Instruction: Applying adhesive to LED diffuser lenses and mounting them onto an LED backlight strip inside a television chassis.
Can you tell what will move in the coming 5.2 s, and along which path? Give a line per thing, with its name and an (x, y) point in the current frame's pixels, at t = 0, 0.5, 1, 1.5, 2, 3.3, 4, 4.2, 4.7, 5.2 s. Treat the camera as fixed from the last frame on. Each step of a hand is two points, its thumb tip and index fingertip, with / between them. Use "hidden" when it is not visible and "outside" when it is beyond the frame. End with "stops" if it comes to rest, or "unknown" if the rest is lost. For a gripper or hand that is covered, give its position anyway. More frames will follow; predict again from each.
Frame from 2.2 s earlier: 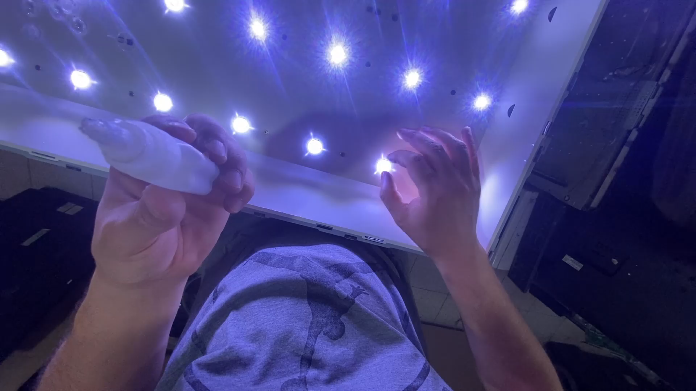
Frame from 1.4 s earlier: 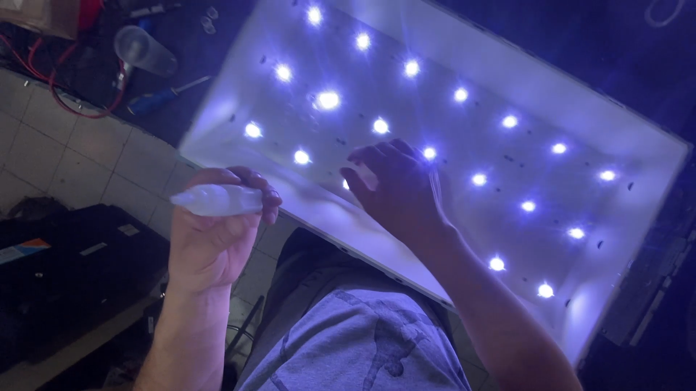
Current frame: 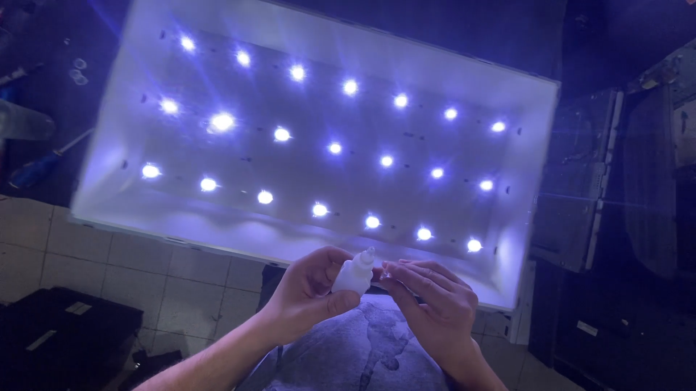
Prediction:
white glue bottle: (353, 276) (448, 288) (439, 263) (464, 262) (466, 269) (481, 284) (493, 293) (492, 292) (489, 295) (476, 298)
clear LED diffuser lens: (385, 272) (480, 281) (521, 272) (486, 269) (481, 270) (511, 284) stops
left hand: (356, 298)/(365, 270) (463, 312)/(454, 274) (441, 279)/(434, 239) (463, 277)/(453, 242) (467, 285)/(457, 248) (498, 260)/(487, 253) (521, 278)/(486, 255) (518, 276)/(489, 259) (514, 273)/(488, 260) (497, 277)/(474, 267)
right hand: (379, 283)/(388, 269) (478, 292)/(481, 276) (517, 278)/(525, 266) (479, 272)/(493, 260) (472, 272)/(495, 263) (510, 297)/(517, 277) (517, 303)/(524, 281) stops

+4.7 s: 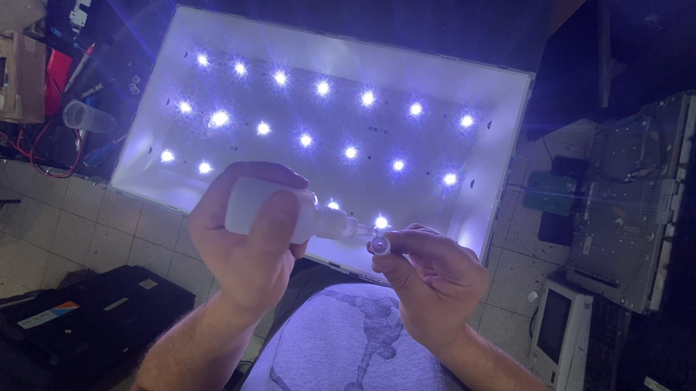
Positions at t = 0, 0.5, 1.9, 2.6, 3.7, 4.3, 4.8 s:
white glue bottle: (281, 213) (285, 222) (283, 232) (297, 239) (323, 230) (248, 222) (285, 211)
clear LED diffuser lens: (378, 245) (384, 244) (385, 242) (383, 245) (450, 249) (456, 200) (461, 183)
left hand: (289, 190)/(301, 192) (293, 200)/(303, 203) (285, 222)/(297, 208) (303, 236)/(310, 214) (316, 236)/(329, 217) (248, 228)/(257, 210) (275, 213)/(292, 204)
right hand: (378, 258)/(387, 237) (381, 257)/(395, 236) (383, 253)/(394, 232) (379, 260)/(394, 239) (446, 256)/(450, 248) (455, 201)/(459, 197) (460, 189)/(465, 184)

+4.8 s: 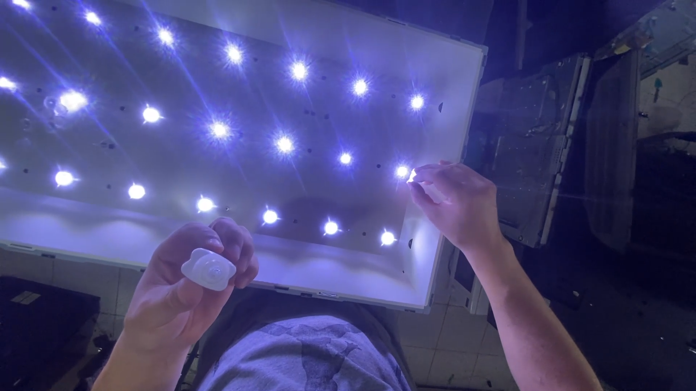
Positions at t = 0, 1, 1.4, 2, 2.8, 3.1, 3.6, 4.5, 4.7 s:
white glue bottle: (209, 269) (241, 238) (244, 231) (250, 230) (249, 226) (251, 223) (254, 219) stops
left hand: (193, 281)/(216, 254) (232, 249)/(247, 224) (234, 243)/(249, 216) (243, 239)/(254, 214) (242, 235)/(253, 210) (246, 233)/(255, 210) (247, 229)/(258, 206) (246, 225)/(255, 204) (245, 227)/(253, 201)
right hand: (409, 182)/(416, 178) (407, 181)/(405, 156) (409, 185)/(407, 160) (403, 187)/(404, 162) (398, 179)/(406, 163) (399, 181)/(407, 169) (400, 181)/(406, 172) stops

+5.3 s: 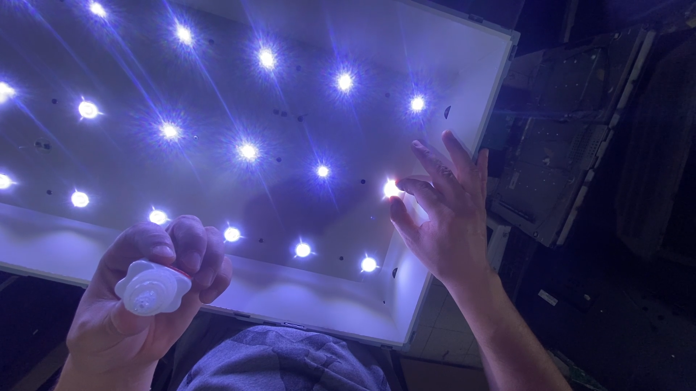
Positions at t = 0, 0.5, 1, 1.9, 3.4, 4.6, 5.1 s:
white glue bottle: (152, 290) (150, 286) (156, 282) (164, 272) outside outside (54, 364)
clear LED diffuser lens: hidden hidden hidden hidden (2, 140) outside (128, 314)
left hand: (135, 311)/(165, 262) (136, 305)/(166, 260) (136, 299)/(168, 258) (150, 283)/(179, 246) outside outside outside/(75, 325)
right hand: (391, 195)/(397, 189) (392, 196)/(399, 187) (391, 195)/(396, 190) (391, 194)/(397, 189) (21, 146)/outside outside (133, 321)/(122, 313)

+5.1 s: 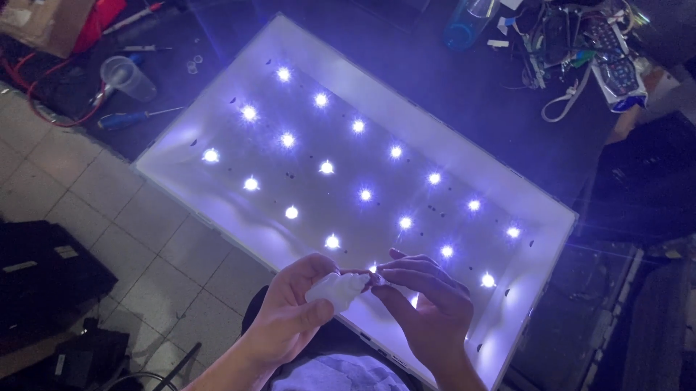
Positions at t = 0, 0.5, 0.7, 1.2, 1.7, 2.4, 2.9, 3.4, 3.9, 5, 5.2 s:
white glue bottle: (335, 291) (344, 294) (329, 283) (296, 272) (316, 255) (328, 213) (332, 206) (329, 211) (326, 218) (323, 238) (319, 236)
clear LED diffuser lens: (377, 279) (389, 287) (374, 280) (341, 279) (406, 282) (424, 255) (423, 252) (419, 256) stops
left hand: (332, 304)/(342, 275) (340, 310)/(349, 279) (323, 297)/(340, 266) (289, 285)/(314, 265) (323, 271)/(327, 235) (363, 204)/(357, 191) (365, 194)/(361, 180) (363, 198)/(358, 186) (357, 207)/(358, 190) (359, 225)/(351, 208) (353, 227)/(347, 208)
right hand: (370, 287)/(383, 275) (380, 296)/(397, 283) (369, 287)/(377, 279) (334, 283)/(347, 277) (399, 292)/(414, 277) (418, 262)/(434, 249) (420, 262)/(435, 247) (413, 271)/(433, 257) (413, 275)/(436, 258) stops

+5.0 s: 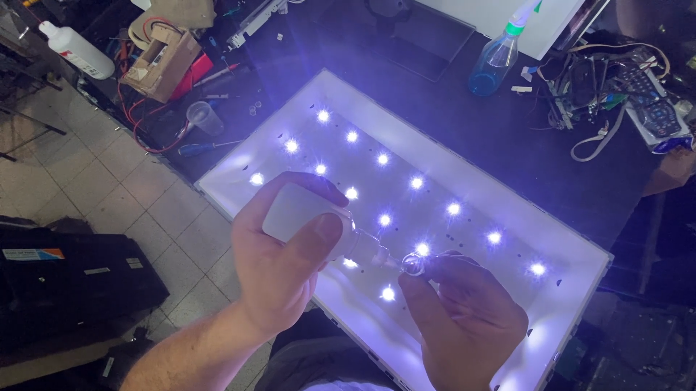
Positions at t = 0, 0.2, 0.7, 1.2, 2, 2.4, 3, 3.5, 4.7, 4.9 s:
white glue bottle: (311, 223) (311, 223) (311, 225) (316, 226) (317, 224) (313, 239) (367, 281) (366, 277) (355, 265) (357, 261)
clear LED diffuser lens: (412, 264) (411, 264) (411, 264) (407, 264) (406, 264) (438, 280) (492, 320) (492, 307) (463, 286) (462, 285)
left hand: (338, 213)/(337, 204) (336, 218)/(336, 205) (337, 219)/(336, 206) (343, 219)/(342, 207) (343, 219)/(339, 204) (295, 230)/(330, 219) (362, 289)/(375, 271) (361, 285)/(372, 268) (352, 270)/(360, 261) (353, 267)/(361, 258)
right hand: (406, 278)/(425, 264) (403, 279)/(426, 264) (403, 280)/(428, 266) (399, 278)/(425, 261) (399, 279)/(425, 262) (433, 291)/(450, 278) (490, 330)/(498, 324) (489, 312)/(495, 306) (475, 294)/(467, 275) (471, 294)/(467, 276)

